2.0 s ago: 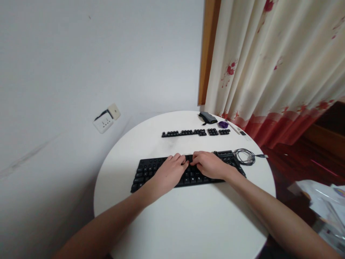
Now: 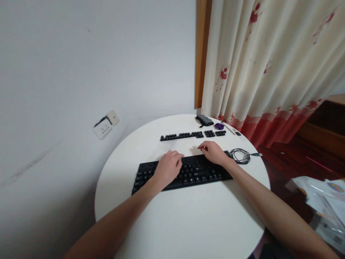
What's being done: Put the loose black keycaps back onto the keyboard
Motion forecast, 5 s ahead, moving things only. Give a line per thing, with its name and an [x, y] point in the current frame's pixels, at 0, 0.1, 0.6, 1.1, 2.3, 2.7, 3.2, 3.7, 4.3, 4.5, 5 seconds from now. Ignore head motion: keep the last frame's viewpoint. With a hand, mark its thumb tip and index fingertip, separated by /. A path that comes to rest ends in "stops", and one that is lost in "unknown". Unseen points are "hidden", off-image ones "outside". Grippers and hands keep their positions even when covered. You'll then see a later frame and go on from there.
black keycap: [197, 137] [197, 137] [197, 137] [200, 137] [193, 162] [195, 165] stops
black keycap: [202, 137] [202, 137] [202, 137] [203, 136] [201, 140] [200, 156] [198, 161] stops
left hand: [181, 159]/[185, 157] [180, 158]/[184, 156] [195, 144]/[197, 138] [198, 142]/[199, 136] [194, 164]/[194, 162] [196, 166]/[197, 166] [194, 165]/[198, 167] [191, 167]/[198, 168] [192, 169]/[199, 169] stops
right hand: [204, 148]/[199, 149] [206, 145]/[202, 144] [205, 140]/[202, 135] [205, 139]/[202, 138] [201, 140]/[201, 139] [202, 158]/[200, 158] [201, 164]/[198, 165] [202, 165]/[199, 166] [202, 165]/[201, 167] stops

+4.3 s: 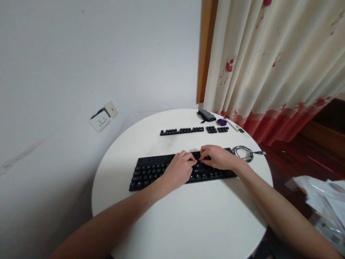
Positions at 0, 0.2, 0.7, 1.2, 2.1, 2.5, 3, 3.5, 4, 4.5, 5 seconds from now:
black keycap: hidden hidden hidden hidden [210, 132] [210, 132] [210, 132] [210, 132] [212, 132] [209, 142] [208, 159]
left hand: [192, 166]/[199, 166] [193, 166]/[200, 164] [192, 166]/[199, 165] [197, 169]/[199, 169] [198, 166]/[201, 163] [195, 162]/[199, 160] [194, 159]/[197, 154] [206, 133]/[208, 130] [210, 133]/[211, 134] [208, 143]/[207, 143] [208, 160]/[208, 160]
right hand: [203, 162]/[201, 164] [203, 162]/[202, 165] [203, 162]/[203, 165] [203, 162]/[204, 165] [204, 158]/[205, 162] [206, 147]/[207, 152] [226, 128]/[222, 126] [216, 131]/[213, 128] [216, 132]/[213, 133] stops

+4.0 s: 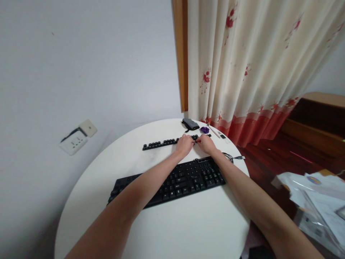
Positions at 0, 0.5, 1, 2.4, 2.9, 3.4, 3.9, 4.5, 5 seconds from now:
black keycap: [194, 142] [190, 154] [188, 173] stops
black keycap: [197, 142] [196, 141] [196, 142] [189, 174] stops
left hand: [193, 143]/[194, 144] [190, 155]/[190, 154] [190, 173]/[190, 173] [189, 175]/[191, 176] [189, 175]/[192, 176] [189, 175]/[192, 176] [182, 175]/[193, 176] stops
right hand: [199, 142]/[196, 142] [197, 142]/[196, 141] [197, 142]/[197, 142] [195, 172]/[193, 173] [195, 172]/[193, 175] [194, 173]/[192, 175] [200, 175]/[191, 175] [201, 173]/[190, 172] [200, 172]/[193, 175]

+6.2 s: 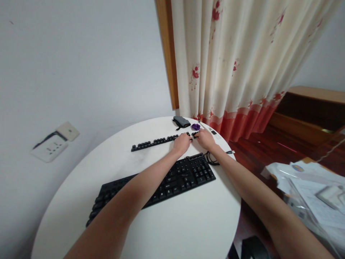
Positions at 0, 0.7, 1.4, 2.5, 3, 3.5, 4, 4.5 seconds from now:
black keycap: [191, 139] [192, 147] [189, 168] stops
black keycap: [195, 137] [194, 136] [193, 156] [192, 166] stops
left hand: [191, 141]/[191, 140] [193, 149]/[194, 150] [190, 170]/[190, 166] [191, 171]/[192, 170] [191, 171]/[192, 170] [189, 175]/[191, 171] [189, 174]/[192, 172] [183, 173]/[191, 171]
right hand: [197, 137]/[195, 137] [195, 139]/[194, 139] [195, 157]/[193, 156] [193, 165]/[192, 168] [193, 164]/[193, 166] [193, 163]/[190, 157] stops

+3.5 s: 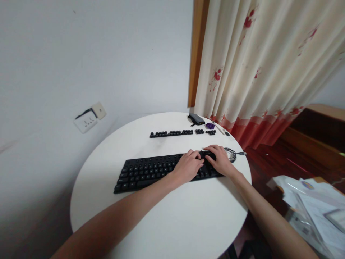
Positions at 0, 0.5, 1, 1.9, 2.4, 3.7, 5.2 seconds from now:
black keycap: [211, 134] [211, 134] [211, 134] [211, 134] [211, 134] [212, 157] hidden
black keycap: [213, 134] [213, 134] [213, 134] [213, 134] [214, 135] [216, 157] hidden
left hand: [203, 164]/[205, 162] [203, 164]/[205, 163] [197, 162]/[204, 162] [209, 134]/[212, 132] [212, 136]/[212, 136] [214, 159]/[214, 159] [171, 154]/[173, 156]
right hand: [207, 156]/[204, 150] [206, 157]/[204, 147] [208, 156]/[206, 148] [217, 137]/[214, 131] [217, 135]/[213, 135] [218, 158]/[215, 159] [218, 164]/[213, 157]

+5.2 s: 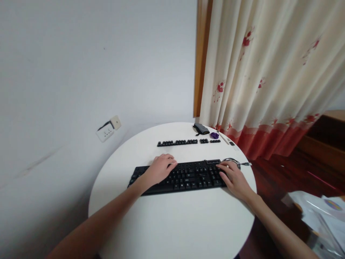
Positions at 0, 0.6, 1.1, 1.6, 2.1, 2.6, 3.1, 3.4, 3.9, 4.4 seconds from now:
black keyboard: [180, 177] [184, 180] [191, 180] [196, 181] stops
black keycap: [158, 146] [158, 146] [158, 146] [158, 146] [158, 150] [156, 150] [156, 150] [155, 152] [149, 160] [144, 172]
black keycap: [161, 145] [161, 145] [161, 145] [161, 145] [162, 147] [160, 148] [153, 171] [148, 173] stops
left hand: [176, 162]/[177, 164] [144, 191]/[140, 173] [148, 158]/[149, 153] [156, 150]/[159, 143] [157, 151]/[159, 150] [157, 152]/[158, 151] [157, 152]/[158, 150] [156, 154]/[157, 151] [150, 161]/[152, 159] [142, 173]/[143, 172]
right hand: [221, 173]/[216, 166] [218, 181]/[212, 170] [217, 170]/[214, 163] [169, 152]/[168, 148] [161, 145]/[163, 146] [159, 147]/[160, 148] [153, 172]/[152, 173] [148, 175]/[147, 176] stops

